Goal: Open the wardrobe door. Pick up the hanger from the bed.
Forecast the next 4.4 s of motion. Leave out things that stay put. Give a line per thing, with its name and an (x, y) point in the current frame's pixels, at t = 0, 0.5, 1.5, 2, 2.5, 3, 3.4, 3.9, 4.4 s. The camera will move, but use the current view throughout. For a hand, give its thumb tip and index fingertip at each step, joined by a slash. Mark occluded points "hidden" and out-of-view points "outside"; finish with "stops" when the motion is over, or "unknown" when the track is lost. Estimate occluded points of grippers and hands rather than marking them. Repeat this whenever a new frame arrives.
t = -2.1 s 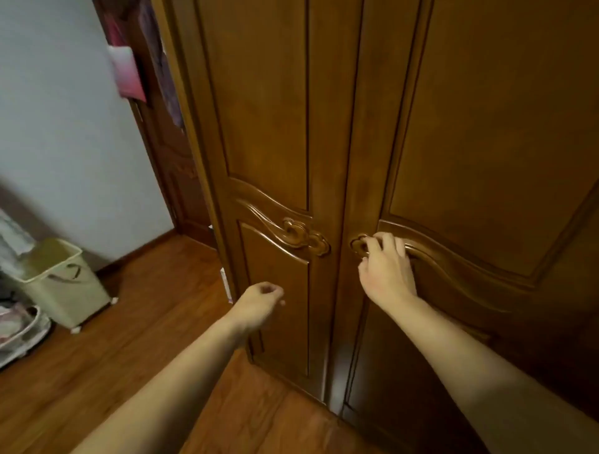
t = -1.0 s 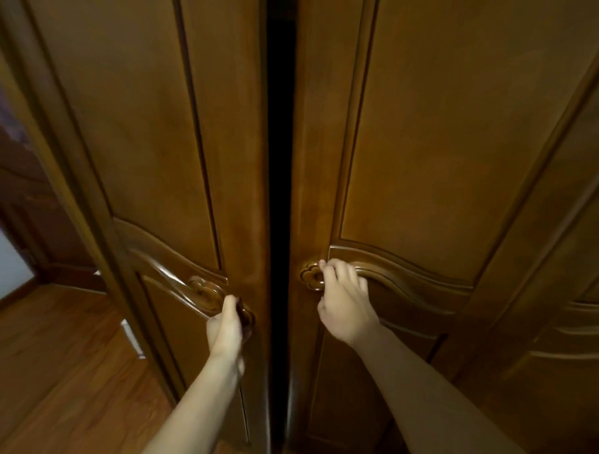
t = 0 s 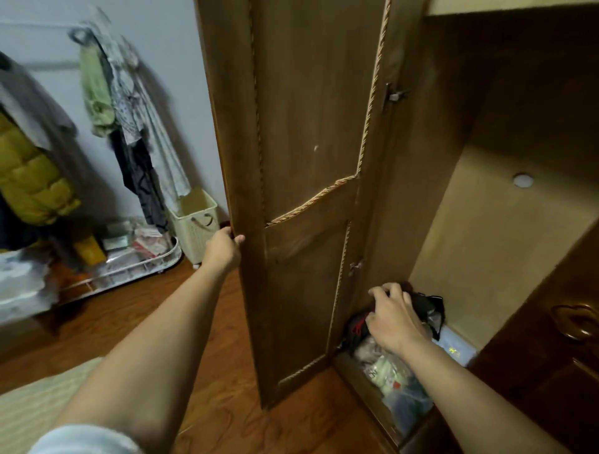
left hand: (240, 237)/(244, 238) (237, 227)/(234, 223) outside unknown
right hand: (372, 310)/(369, 289) (301, 285)/(301, 268) outside outside unknown

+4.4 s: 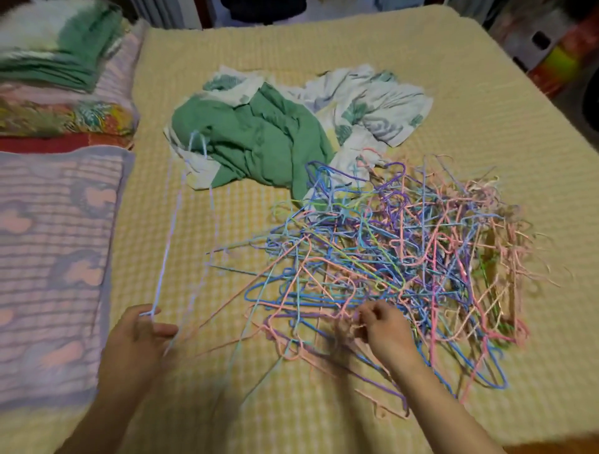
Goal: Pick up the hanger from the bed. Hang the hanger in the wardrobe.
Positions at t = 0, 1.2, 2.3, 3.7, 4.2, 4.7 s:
pale blue hanger: (187, 239) (195, 276) (154, 336) hidden hidden hidden
lime green hanger: (360, 243) (346, 235) (504, 227) hidden hidden hidden
left hand: (145, 319)/(161, 311) (157, 347)/(177, 343) (184, 361)/(259, 391) unknown
right hand: (365, 311)/(359, 318) (388, 258)/(390, 270) (466, 317)/(446, 328) unknown

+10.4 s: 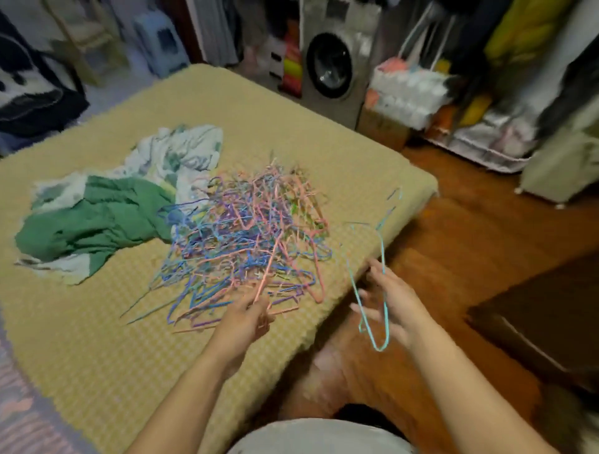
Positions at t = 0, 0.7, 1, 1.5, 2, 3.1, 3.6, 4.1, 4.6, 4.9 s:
light pink hanger: (269, 267) outside outside hidden hidden hidden hidden hidden hidden hidden
turquoise hanger: (370, 276) outside outside hidden hidden hidden hidden hidden hidden hidden
left hand: (267, 297)/(276, 289) (597, 340)/outside outside outside unknown
right hand: (368, 273)/(363, 260) outside outside unknown

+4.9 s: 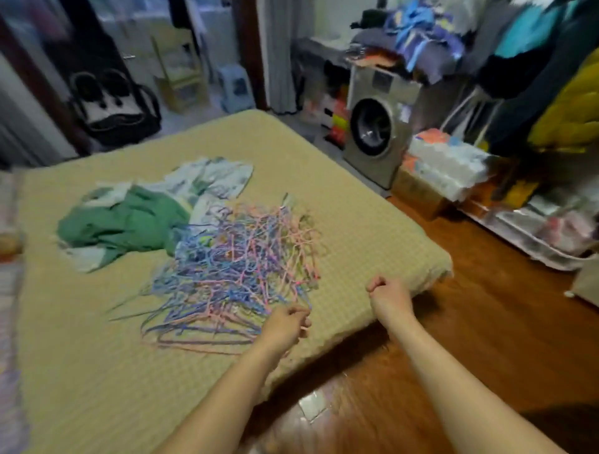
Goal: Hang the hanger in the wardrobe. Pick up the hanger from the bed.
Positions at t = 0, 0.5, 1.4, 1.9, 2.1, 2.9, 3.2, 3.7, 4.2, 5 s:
light pink hanger: (206, 340) (206, 340) (185, 349) (132, 407) (120, 411) (124, 283) (198, 231) (405, 358) hidden hidden
purple hanger: (211, 333) (211, 333) (211, 333) (211, 333) (203, 341) (234, 255) (306, 215) outside hidden hidden
left hand: (303, 316)/(311, 319) (194, 369)/(200, 370) (205, 367)/(204, 368) (175, 408)/(165, 419) (169, 415)/(160, 417) (145, 315)/(135, 300) (184, 269)/(193, 246) (335, 347)/(348, 345) outside unknown
right hand: (374, 298)/(364, 294) (266, 328)/(259, 331) (224, 352)/(222, 356) (221, 355)/(219, 358) (238, 348)/(236, 351) (234, 265)/(225, 269) (294, 248)/(283, 243) outside unknown

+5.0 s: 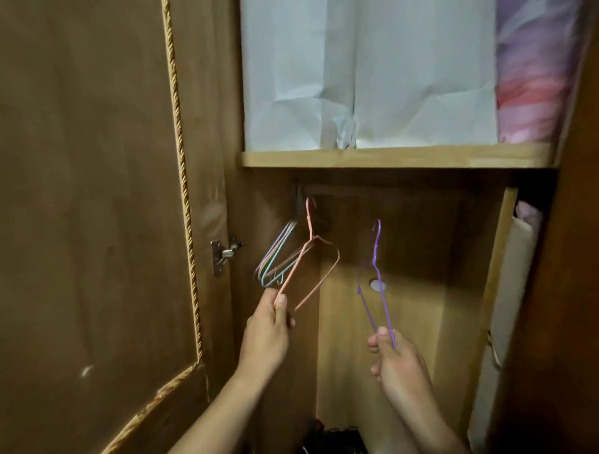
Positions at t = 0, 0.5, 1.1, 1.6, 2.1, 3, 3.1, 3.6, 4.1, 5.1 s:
light pink hanger: (309, 267) (295, 237) (292, 242) (287, 243) (287, 243) hidden hidden hidden hidden hidden
purple hanger: (377, 295) (353, 274) (331, 227) (287, 231) (288, 233) hidden hidden hidden hidden hidden
left hand: (283, 292)/(292, 304) (283, 239)/(286, 248) (276, 263)/(279, 251) (251, 267)/(252, 243) (236, 292)/(241, 271) unknown
right hand: (383, 325)/(368, 343) (371, 303)/(359, 319) (343, 243)/(337, 261) (287, 245)/(298, 242) (271, 262)/(282, 243) unknown

